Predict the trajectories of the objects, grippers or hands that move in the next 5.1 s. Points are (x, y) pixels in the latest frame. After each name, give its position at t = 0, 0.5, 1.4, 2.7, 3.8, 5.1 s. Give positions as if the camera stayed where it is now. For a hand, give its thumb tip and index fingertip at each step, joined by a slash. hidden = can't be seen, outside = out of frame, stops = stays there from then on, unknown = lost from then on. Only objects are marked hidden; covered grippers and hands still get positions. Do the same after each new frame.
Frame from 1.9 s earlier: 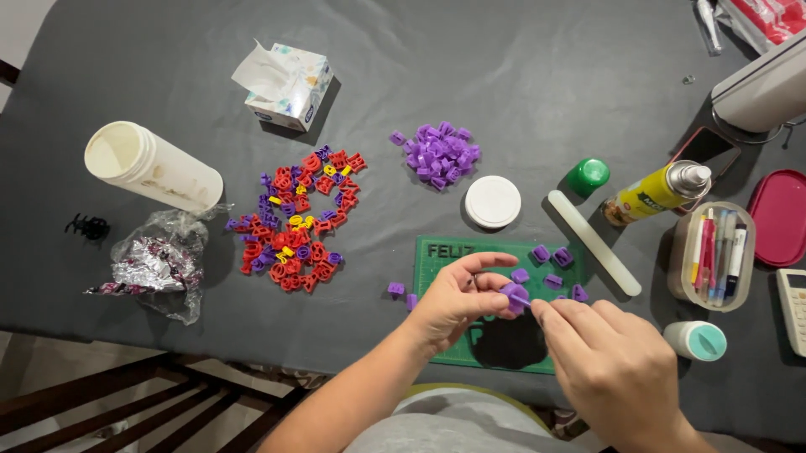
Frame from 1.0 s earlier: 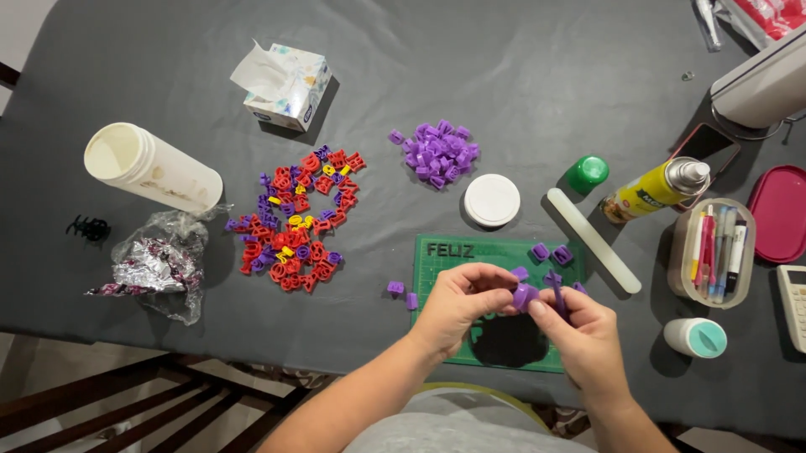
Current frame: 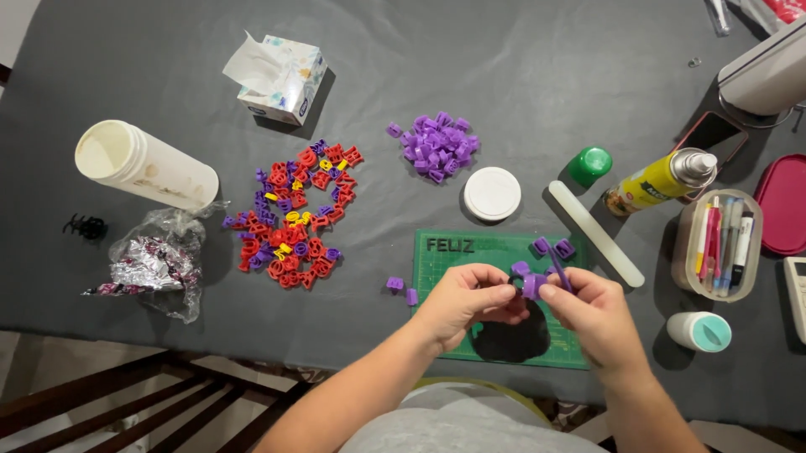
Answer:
thin purple modelling tool: (558, 267) (554, 262) (606, 271) (519, 232) (514, 249) (511, 252)
purple letter cutter: (534, 286) (532, 282) (602, 279) stops
black fondant letter C: (518, 284) (516, 283) (489, 286) (497, 247) stops
left hand: (515, 291)/(512, 292) (516, 289)/(514, 288) (491, 294)/(488, 293) (492, 284)/(494, 262) stops
right hand: (543, 288)/(542, 294) (539, 280)/(540, 285) (607, 279)/(617, 295) (514, 242)/(515, 234) (516, 260)/(505, 240) (515, 261)/(504, 243)

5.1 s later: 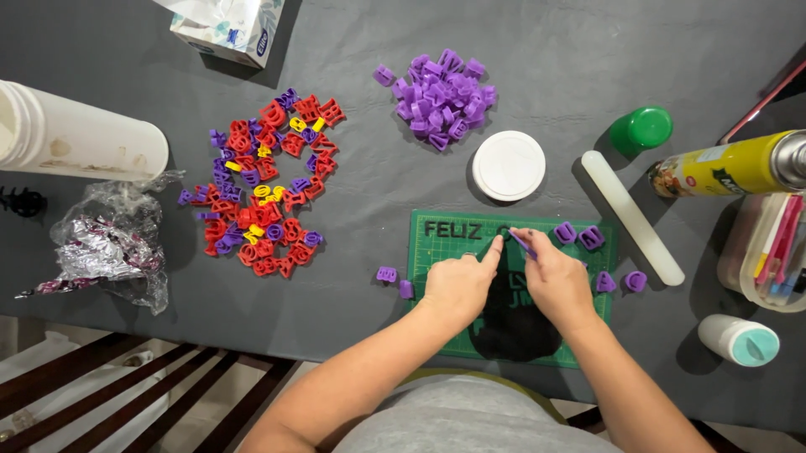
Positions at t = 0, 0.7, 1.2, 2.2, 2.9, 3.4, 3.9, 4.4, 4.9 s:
thin purple modelling tool: (524, 245) (524, 248) (524, 243) (549, 284) (498, 366) (498, 391) (508, 410) (504, 401) (495, 414)
purple letter cutter: (564, 233) (564, 233) (564, 233) (491, 296) (464, 326) (474, 358) (475, 368) (480, 380) (476, 358)
black fondant letter C: (502, 232) (502, 231) (502, 231) hidden (497, 250) stops
left hand: (492, 274)/(501, 242) (488, 273)/(498, 243) (489, 275)/(500, 245) (454, 284)/(515, 246) (447, 347)/(461, 295) (458, 386)/(477, 308) (455, 403)/(484, 311) (460, 410)/(488, 319) (459, 389)/(480, 304)
right hand: (528, 256)/(516, 233) (528, 261)/(515, 239) (528, 254)/(515, 232) (503, 293)/(508, 298) (522, 392)/(520, 377) (515, 415)/(517, 397) (533, 434)/(532, 413) (533, 424)/(529, 410) (523, 439)/(523, 424)

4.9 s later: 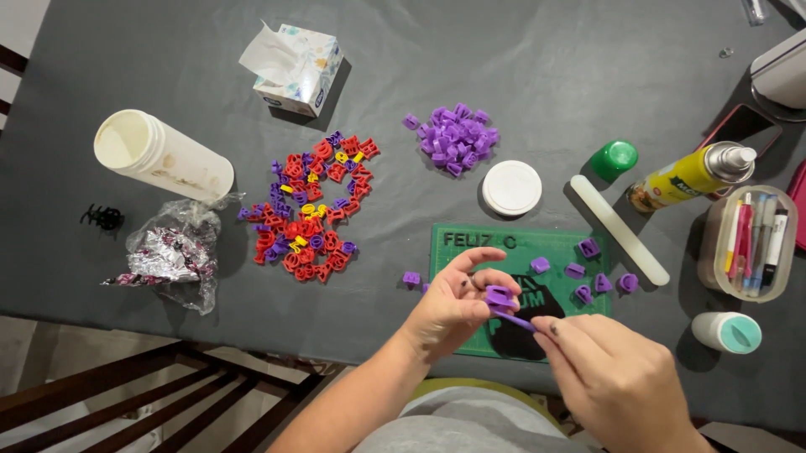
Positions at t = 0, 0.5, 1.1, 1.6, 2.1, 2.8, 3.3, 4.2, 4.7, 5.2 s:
thin purple modelling tool: (519, 322) (520, 311) (521, 315) (540, 310) (531, 319) (539, 306) (629, 278) (629, 273) (531, 254) (525, 254)
purple letter cutter: (500, 298) (499, 294) (505, 300) (521, 310) (529, 309) (534, 300) (615, 272) (630, 294) (637, 304) (637, 304)
black fondant letter U: hidden hidden hidden hidden hidden hidden (529, 278) (532, 237) (527, 237) (521, 236)
left hand: (490, 309)/(501, 258) (489, 306)/(500, 254) (495, 312)/(503, 255) (513, 319)/(518, 270) (518, 296)/(531, 296) (530, 296)/(533, 293) (525, 278)/(526, 274) (510, 231)/(510, 231) (503, 259)/(516, 252) (509, 250)/(519, 243)
right hand: (542, 337)/(541, 328) (539, 328)/(537, 317) (532, 321)/(551, 341) (530, 312)/(537, 313) (550, 313)/(544, 310) (557, 303)/(553, 303) (621, 286)/(632, 287) (626, 278)/(626, 272) (545, 262)/(537, 248) (540, 262)/(529, 249)

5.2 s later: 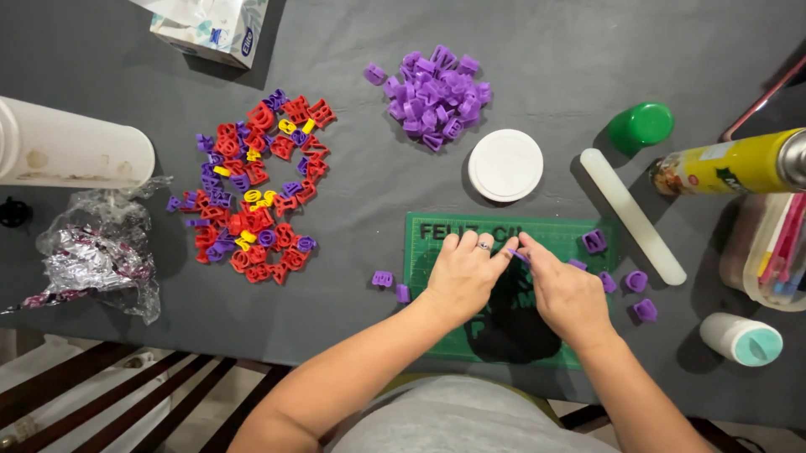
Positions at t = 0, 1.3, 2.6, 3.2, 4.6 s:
thin purple modelling tool: (519, 254) (524, 244) (543, 248) (539, 277) (486, 392)
purple letter cutter: (594, 240) (594, 240) (594, 240) (514, 298) (463, 348)
left hand: (499, 253)/(512, 243) (494, 257)/(511, 240) (497, 257)/(516, 244) (492, 215)/(531, 190) (440, 359)/(466, 321)
right hand: (536, 265)/(524, 248) (541, 261)/(532, 243) (557, 261)/(549, 247) (529, 282)/(528, 288) (507, 424)/(505, 400)

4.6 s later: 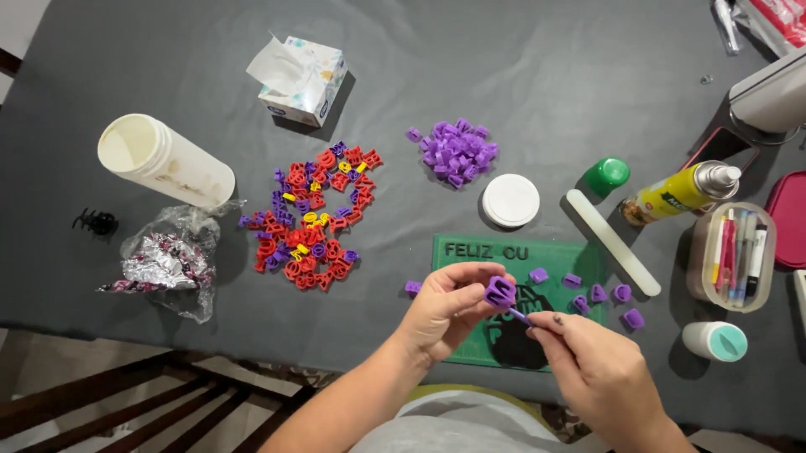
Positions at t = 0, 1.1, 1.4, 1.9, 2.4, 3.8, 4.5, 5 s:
thin purple modelling tool: (520, 316) (521, 311) (532, 311) (533, 316) (546, 305) (607, 263) (577, 261) (578, 261)
purple letter cutter: (500, 292) (506, 293) (505, 299) (511, 304) (511, 297) (591, 263) (596, 270) (596, 270)
black fondant letter M: hidden hidden hidden hidden hidden (520, 279) (551, 267) (549, 268)
left hand: (487, 289)/(502, 270) (495, 290)/(503, 264) (493, 291)/(507, 262) (500, 300)/(512, 266) (503, 297)/(508, 267) (513, 271)/(515, 276) (548, 262)/(544, 263) (546, 264)/(544, 265)
right hand: (538, 337)/(535, 321) (537, 331)/(545, 342) (550, 334)/(550, 322) (552, 332)/(546, 321) (574, 324)/(567, 312) (594, 273)/(602, 274) (561, 267)/(562, 265) (558, 266)/(561, 265)

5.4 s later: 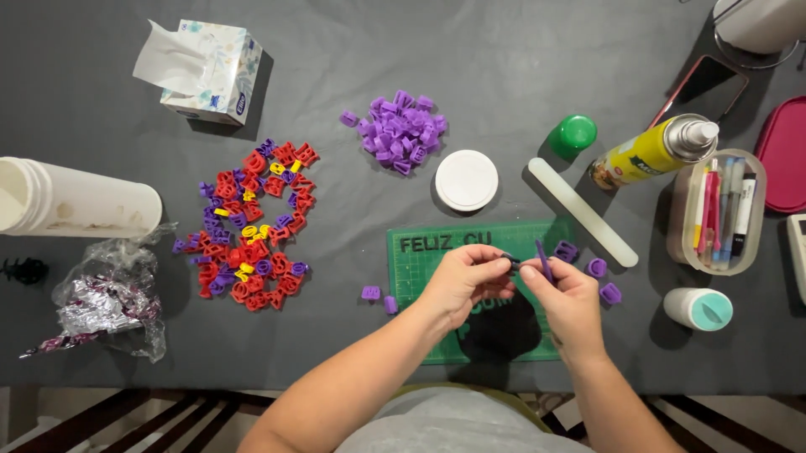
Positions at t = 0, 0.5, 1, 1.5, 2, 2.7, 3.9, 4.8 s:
thin purple modelling tool: (544, 262) (543, 263) (550, 258) (547, 268) (552, 265) (555, 287) (555, 286) (531, 238)
black fondant letter M: (514, 263) (517, 278) (514, 275) (520, 278) (522, 282) (522, 282) (524, 283) (501, 233)
left hand: (508, 263)/(506, 260) (513, 276)/(511, 271) (509, 276)/(507, 271) (516, 281)/(514, 276) (520, 284)/(518, 281) (523, 287)/(518, 280) (523, 288)/(520, 281) (491, 235)/(494, 218)
right hand: (521, 267)/(524, 263) (522, 275)/(525, 281) (536, 270)/(534, 276) (529, 275)/(527, 277) (537, 273)/(535, 274) (535, 293)/(537, 286) (533, 289)/(538, 282) (524, 244)/(527, 242)

